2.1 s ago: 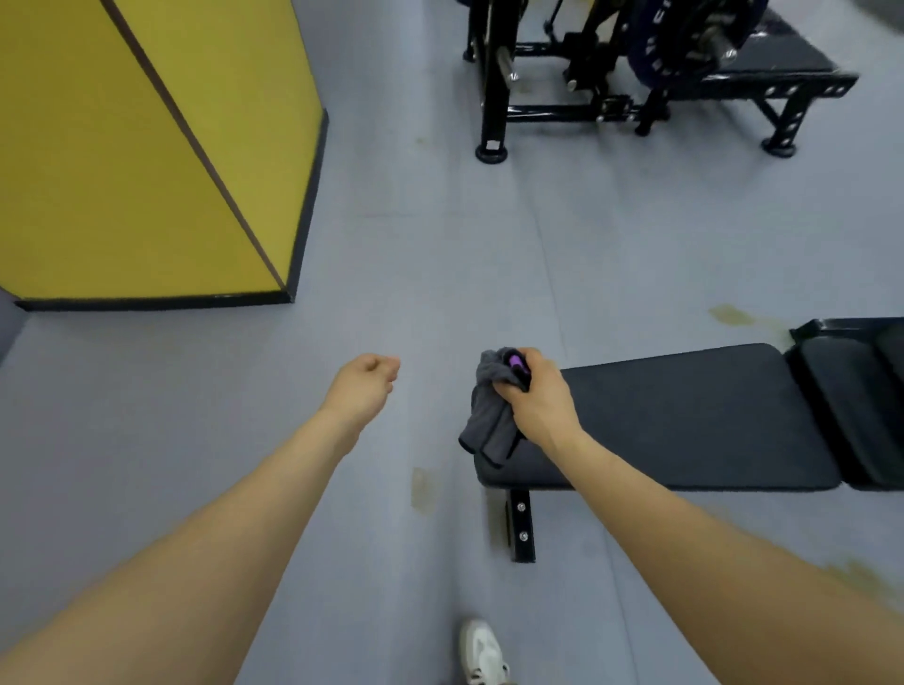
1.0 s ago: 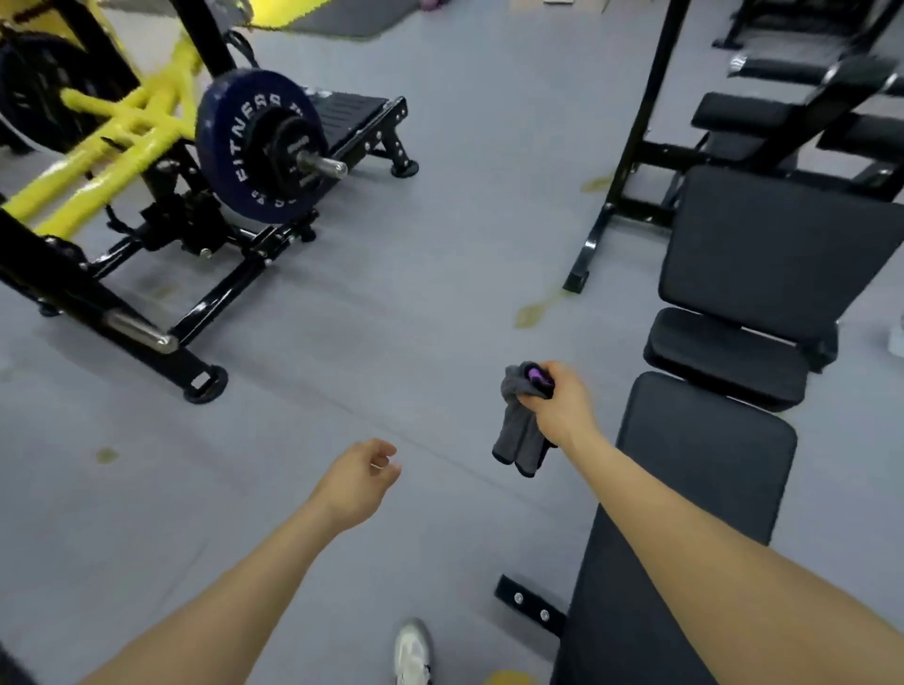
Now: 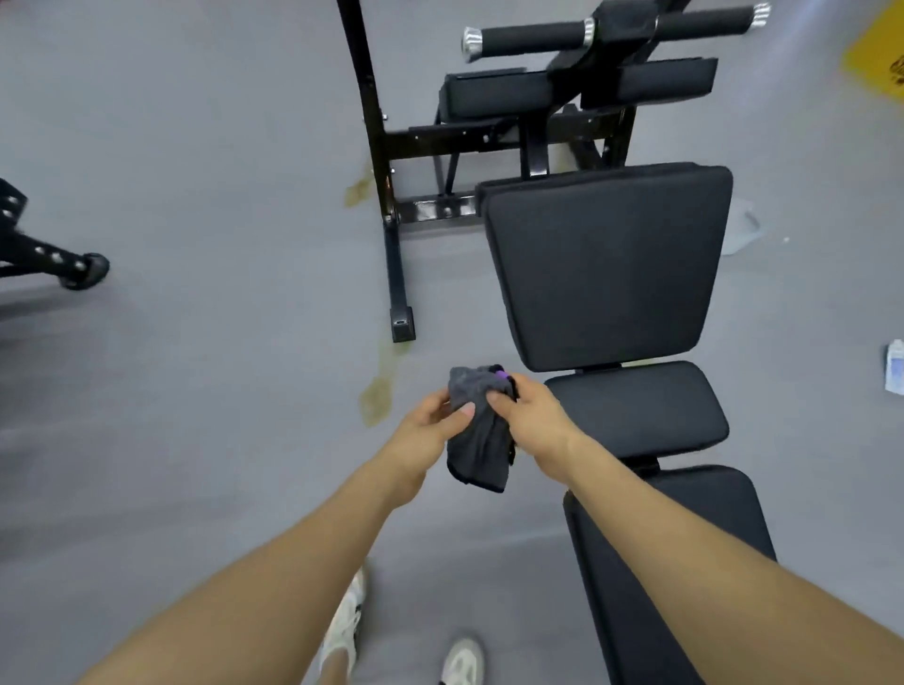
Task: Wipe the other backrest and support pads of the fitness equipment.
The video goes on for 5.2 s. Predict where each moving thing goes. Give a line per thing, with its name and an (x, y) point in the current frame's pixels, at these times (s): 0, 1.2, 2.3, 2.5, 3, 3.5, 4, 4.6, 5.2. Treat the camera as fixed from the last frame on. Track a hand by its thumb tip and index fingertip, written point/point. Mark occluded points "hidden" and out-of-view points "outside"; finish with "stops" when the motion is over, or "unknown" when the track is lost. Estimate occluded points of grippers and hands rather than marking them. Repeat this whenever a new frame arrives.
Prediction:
gray and purple cleaning cloth: (480, 428) (479, 237) (490, 237) (491, 236) (504, 300) (508, 284) (513, 300) (522, 340) (511, 305)
left hand: (473, 406)/(474, 391) (481, 224)/(483, 228) (493, 238)/(481, 220) (494, 237)/(484, 223) (503, 288)/(498, 279) (501, 273)/(493, 268) (502, 291)/(497, 288) (511, 327)/(507, 326) (501, 296)/(497, 295)
right hand: (490, 389)/(481, 390) (524, 264)/(541, 255) (526, 311)/(542, 276) (523, 311)/(541, 277) (521, 314)/(540, 284) (541, 348)/(557, 326) (546, 357)/(566, 336) stops

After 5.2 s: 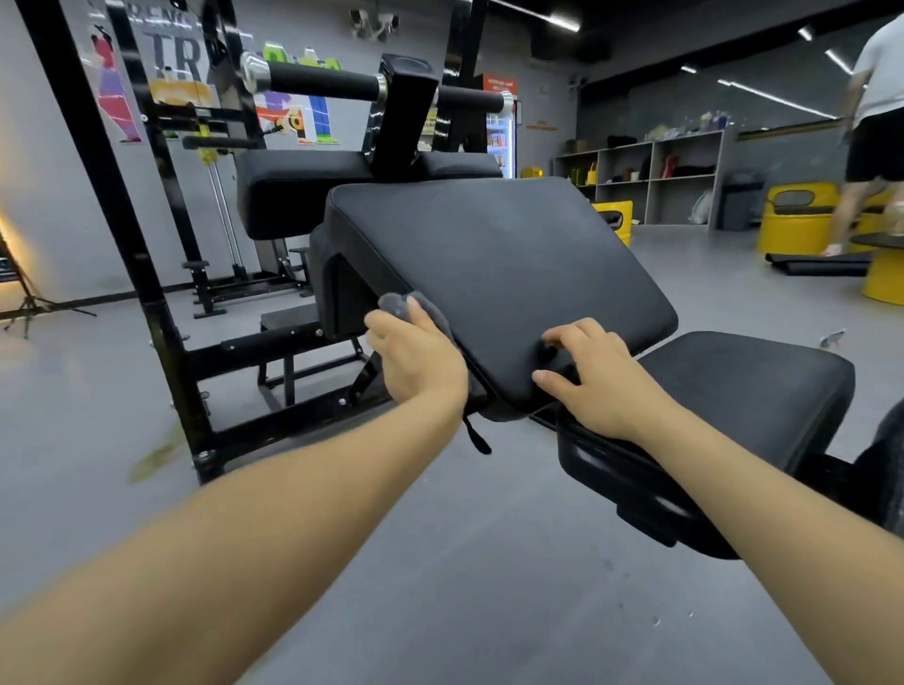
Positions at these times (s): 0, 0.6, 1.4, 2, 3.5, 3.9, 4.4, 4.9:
gray and purple cleaning cloth: (427, 319) (516, 427) (626, 524) (598, 483) (692, 520) (701, 535) (743, 548) (742, 677)
left hand: (403, 296)/(395, 323) (506, 391)/(479, 403) (592, 457)/(574, 465) (560, 426)/(550, 444) (692, 493)/(641, 493) (699, 494)/(648, 496) (744, 549)/(707, 532) (752, 589)/(715, 570)
right hand: (533, 365)/(541, 330) (554, 372)/(562, 336) (681, 414)/(675, 388) (678, 410)/(672, 384) (868, 513)/(898, 517) outside outside (857, 639)/(837, 579)

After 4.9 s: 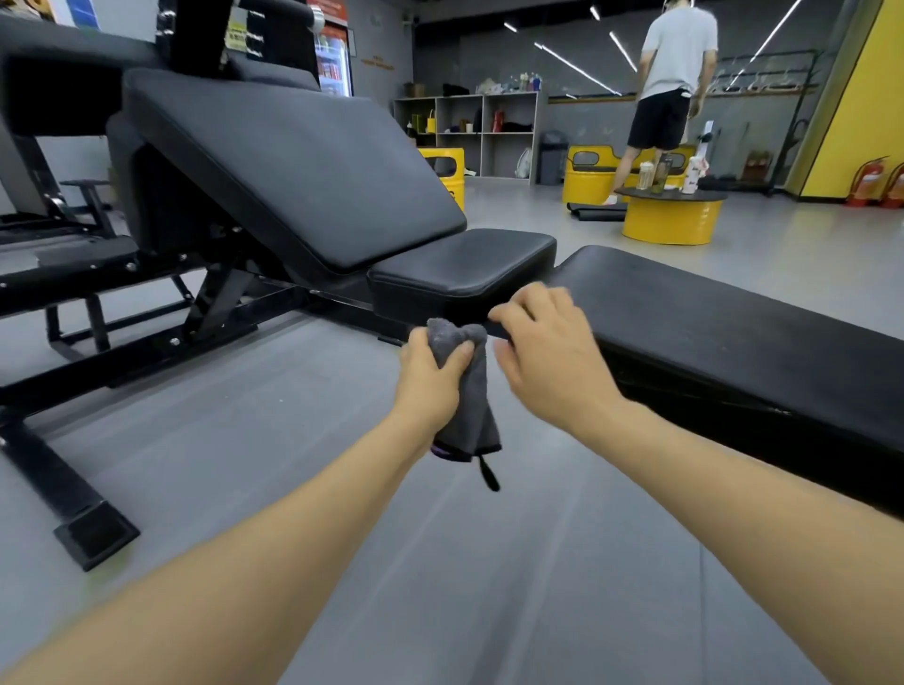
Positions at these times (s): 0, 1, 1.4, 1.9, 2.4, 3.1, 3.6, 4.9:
gray and purple cleaning cloth: (466, 388) (391, 318) (477, 321) (477, 369) (569, 384) (659, 408) (621, 396) (796, 482)
left hand: (468, 339)/(455, 339) (354, 330)/(356, 296) (388, 324)/(387, 292) (411, 317)/(420, 290) (500, 367)/(516, 301) (519, 361)/(533, 308) (553, 368)/(564, 321) (545, 369)/(571, 336)
right hand: (498, 332)/(499, 316) (420, 320)/(406, 315) (496, 329)/(490, 291) (490, 369)/(476, 331) (625, 429)/(575, 369) (683, 419)/(673, 384) (660, 393)/(636, 363) (828, 498)/(818, 455)

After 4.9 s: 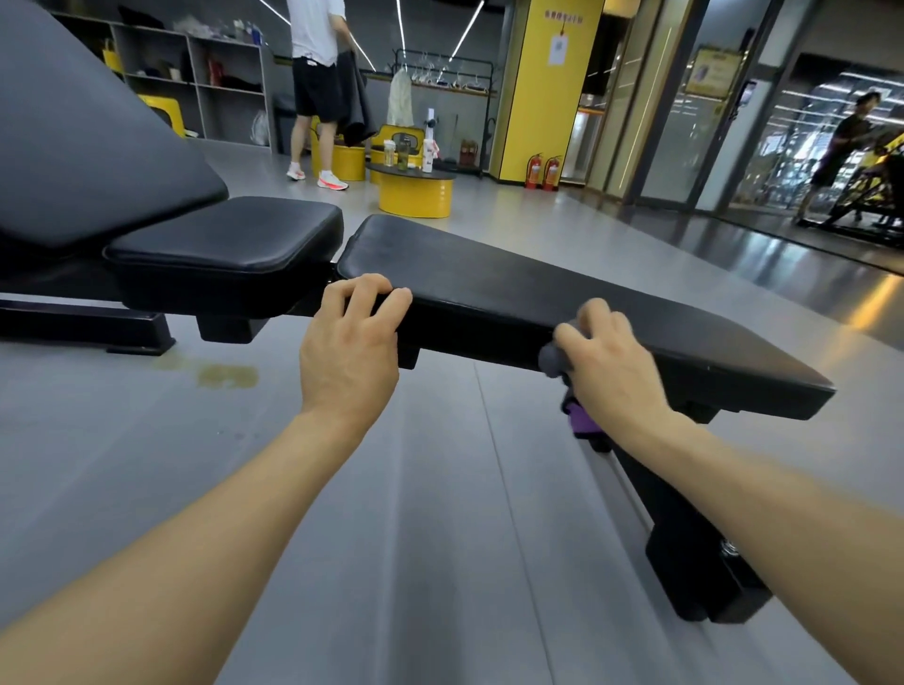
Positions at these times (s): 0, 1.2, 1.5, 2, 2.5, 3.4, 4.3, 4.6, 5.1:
gray and purple cleaning cloth: (566, 379) (481, 347) (591, 365) (632, 375) (636, 377) (649, 384) (652, 381) (690, 392) (678, 383)
left hand: (375, 336)/(396, 299) (373, 344)/(396, 302) (377, 336)/(397, 298) (473, 346)/(492, 308) (550, 360)/(572, 330) (539, 367)/(565, 351) (592, 374)/(614, 346) (607, 372)/(633, 350) (613, 374)/(628, 358)
right hand: (583, 384)/(576, 356) (491, 320)/(493, 300) (608, 341)/(620, 330) (646, 355)/(657, 346) (654, 361)/(664, 355) (663, 361)/(672, 361) (674, 364)/(679, 364) (714, 369)/(716, 372) (692, 380)/(703, 367)

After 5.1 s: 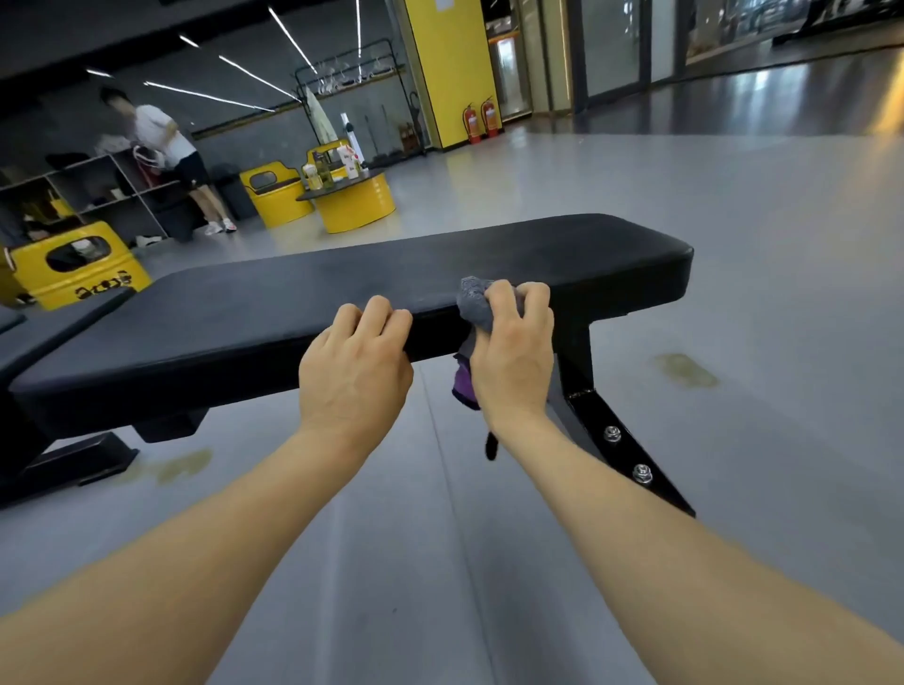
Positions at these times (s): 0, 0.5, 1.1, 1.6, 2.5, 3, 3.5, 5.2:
gray and purple cleaning cloth: (472, 332) (587, 310) (610, 313) (481, 372) outside outside outside outside
left hand: (380, 356)/(389, 332) (431, 350)/(453, 314) (438, 355)/(456, 325) (422, 359)/(440, 318) outside outside outside outside
right hand: (488, 321)/(490, 302) (614, 297)/(615, 287) (629, 312)/(628, 281) (480, 335)/(479, 315) outside outside outside outside

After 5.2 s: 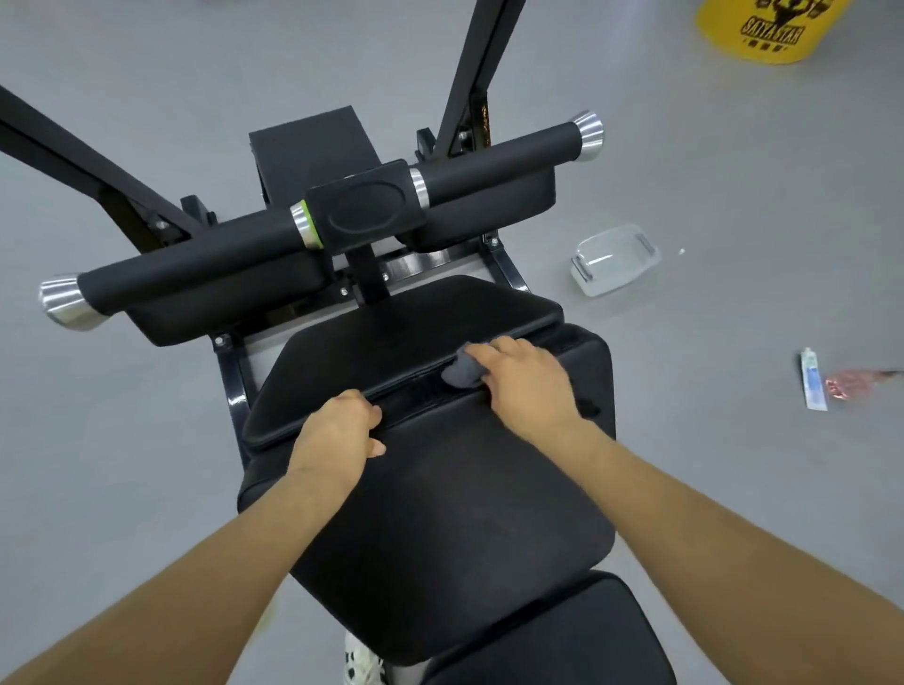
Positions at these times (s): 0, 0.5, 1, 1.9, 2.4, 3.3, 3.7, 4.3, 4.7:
gray and purple cleaning cloth: (465, 367) (463, 370) (438, 377) (408, 384) (386, 393) (271, 461) (230, 486) (243, 474) (298, 447)
left hand: (378, 429)/(372, 412) (380, 432)/(373, 416) (377, 431)/(373, 414) (271, 482)/(248, 452) (269, 480)/(257, 464) (254, 505)/(243, 473) (252, 510)/(252, 507) (256, 511)/(255, 512) (253, 508)/(239, 491)
right hand: (493, 369)/(469, 337) (493, 363)/(472, 330) (457, 378)/(444, 345) (414, 392)/(415, 362) (397, 398)/(400, 372) (293, 465)/(264, 434) (253, 494)/(225, 461) (264, 474)/(236, 442) (320, 454)/(299, 418)

